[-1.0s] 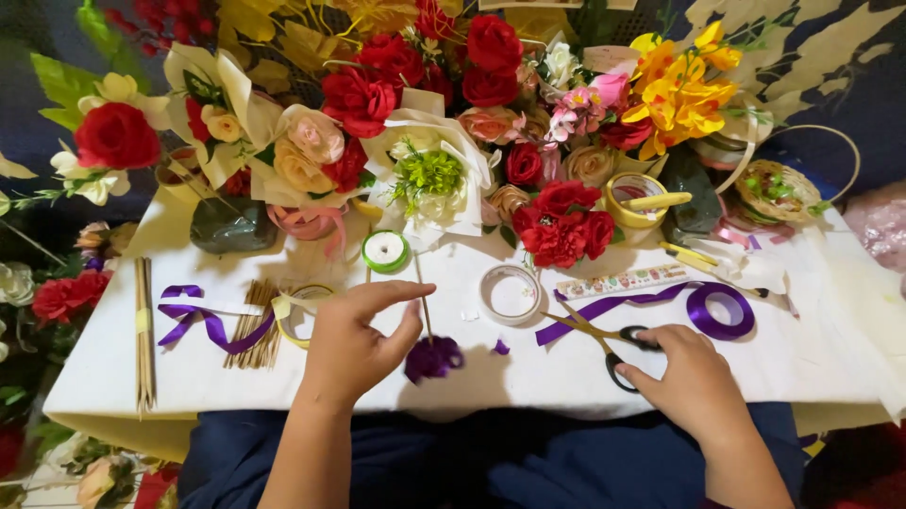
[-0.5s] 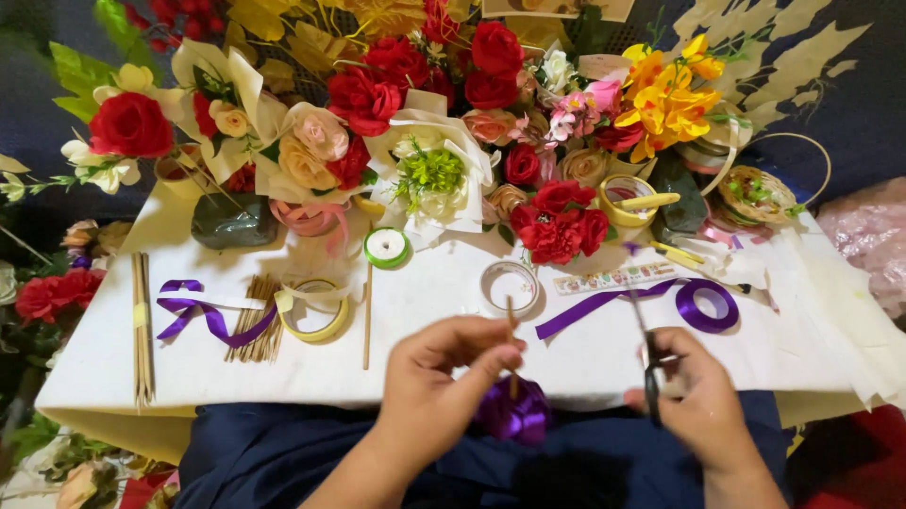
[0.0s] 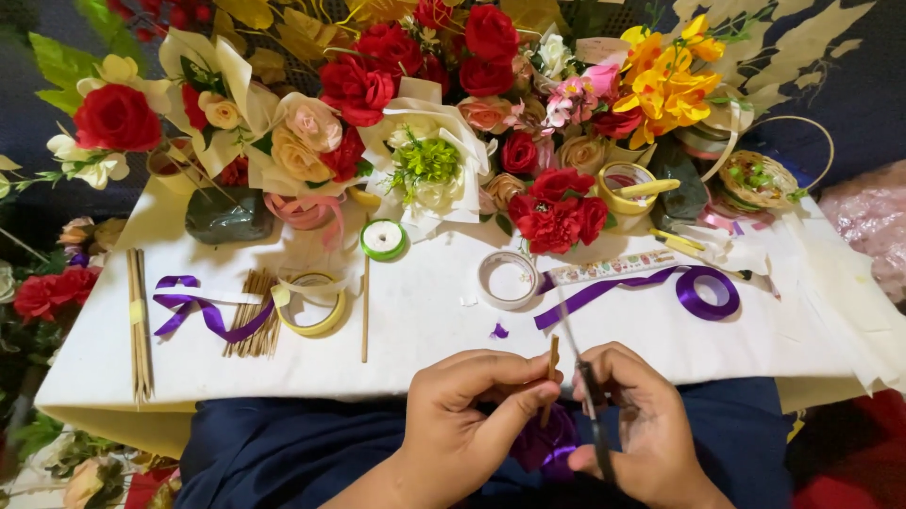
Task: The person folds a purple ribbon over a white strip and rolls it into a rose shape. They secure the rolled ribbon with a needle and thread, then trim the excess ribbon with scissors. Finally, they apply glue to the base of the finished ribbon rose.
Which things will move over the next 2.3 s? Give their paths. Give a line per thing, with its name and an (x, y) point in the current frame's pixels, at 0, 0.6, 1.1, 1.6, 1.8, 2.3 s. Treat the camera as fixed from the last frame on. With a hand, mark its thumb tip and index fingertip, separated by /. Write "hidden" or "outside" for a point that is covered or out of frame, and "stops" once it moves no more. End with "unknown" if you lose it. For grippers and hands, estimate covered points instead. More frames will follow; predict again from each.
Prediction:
purple ribbon rose on a wooden stick: (545, 434) (547, 438) (548, 444) (555, 450) stops
right hand: (571, 460)/(588, 407) (543, 455)/(605, 422) (548, 446)/(589, 423) (554, 449)/(603, 431) (556, 441)/(599, 426) (564, 438)/(607, 424)

